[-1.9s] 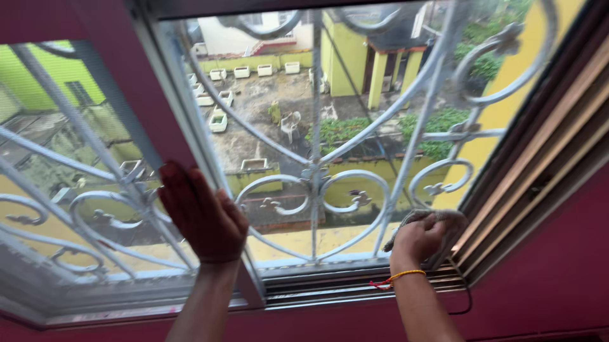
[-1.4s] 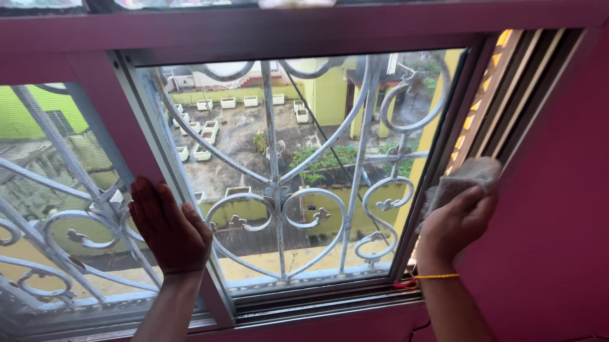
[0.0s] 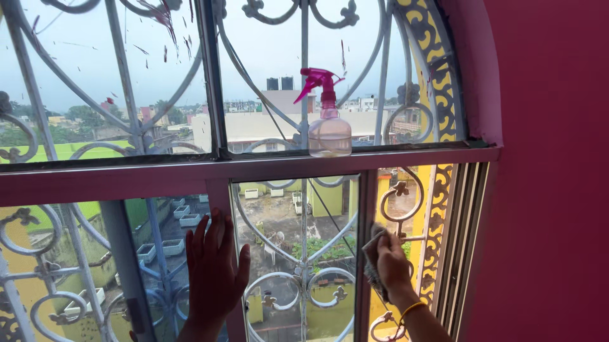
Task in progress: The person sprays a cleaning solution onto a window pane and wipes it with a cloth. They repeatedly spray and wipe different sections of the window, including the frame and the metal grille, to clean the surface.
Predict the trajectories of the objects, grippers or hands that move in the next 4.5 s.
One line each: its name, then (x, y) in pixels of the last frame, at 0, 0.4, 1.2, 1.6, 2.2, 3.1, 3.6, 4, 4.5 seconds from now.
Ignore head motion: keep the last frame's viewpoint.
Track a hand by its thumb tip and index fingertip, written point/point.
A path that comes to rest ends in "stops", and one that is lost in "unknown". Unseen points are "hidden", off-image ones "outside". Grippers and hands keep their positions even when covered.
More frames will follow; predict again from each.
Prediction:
grey-brown cleaning cloth: (376, 258) (317, 262) (278, 208) (248, 268) (222, 227) (262, 265) (273, 282) (262, 301) (264, 289)
clear spray bottle with pink trigger: (329, 121) (329, 121) (329, 121) (329, 121) (324, 119) (405, 312) (388, 298) (374, 296) (357, 308)
sliding glass window pane: (253, 274) (181, 266) (124, 289) stops
left hand: (246, 248)/(226, 218) (243, 243)/(225, 214) (271, 135)/(267, 152) (286, 219)/(274, 220) (262, 218)/(260, 220) (248, 214)/(254, 215) (268, 225)/(270, 225) (255, 247)/(256, 250) (262, 243)/(261, 243)
right hand: (385, 237)/(376, 234) (323, 240)/(312, 236) (287, 170)/(283, 153) (313, 101)/(358, 84) (327, 104)/(344, 89) (392, 274)/(382, 263) (372, 245)/(366, 231) (351, 247)/(351, 236) (342, 265)/(342, 262)

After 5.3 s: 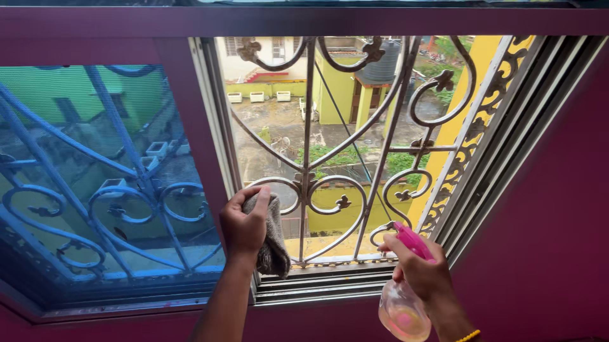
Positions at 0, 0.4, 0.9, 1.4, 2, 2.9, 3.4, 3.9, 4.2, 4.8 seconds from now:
grey-brown cleaning cloth: (271, 236) (295, 263) (320, 270) (331, 232) (331, 157) (296, 25) (296, 97) (352, 136) (367, 180) (287, 110)
clear spray bottle with pink trigger: (406, 293) (443, 302) (464, 315) (485, 283) (528, 229) outside outside outside stops
left hand: (265, 188)/(264, 189) (283, 216)/(280, 218) (309, 226)/(306, 226) (325, 186)/(321, 185) (344, 90)/(338, 90) outside (301, 28)/(298, 4) (352, 100)/(363, 73) (361, 115)/(353, 95) (255, 148)/(242, 162)
right hand: (389, 238)/(388, 236) (422, 255)/(421, 268) (449, 268)/(447, 280) (479, 233)/(473, 244) (518, 156)/(504, 175) outside outside (382, 130)/(402, 76) (379, 141)/(371, 144) (303, 94)/(294, 98)

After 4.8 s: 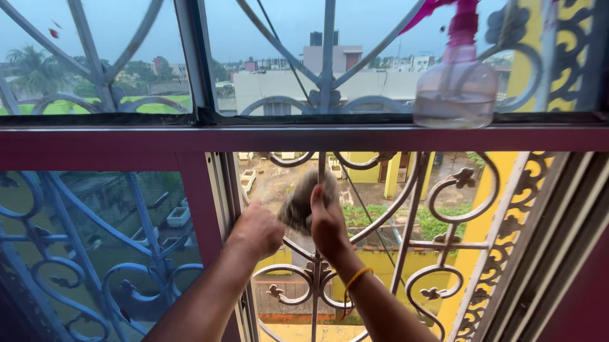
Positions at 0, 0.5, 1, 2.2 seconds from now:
grey-brown cleaning cloth: (304, 201) (306, 196) (308, 198) (372, 214)
right hand: (319, 188)/(312, 189) (318, 176)/(313, 188) (322, 180)/(309, 187) (363, 239)/(355, 238)

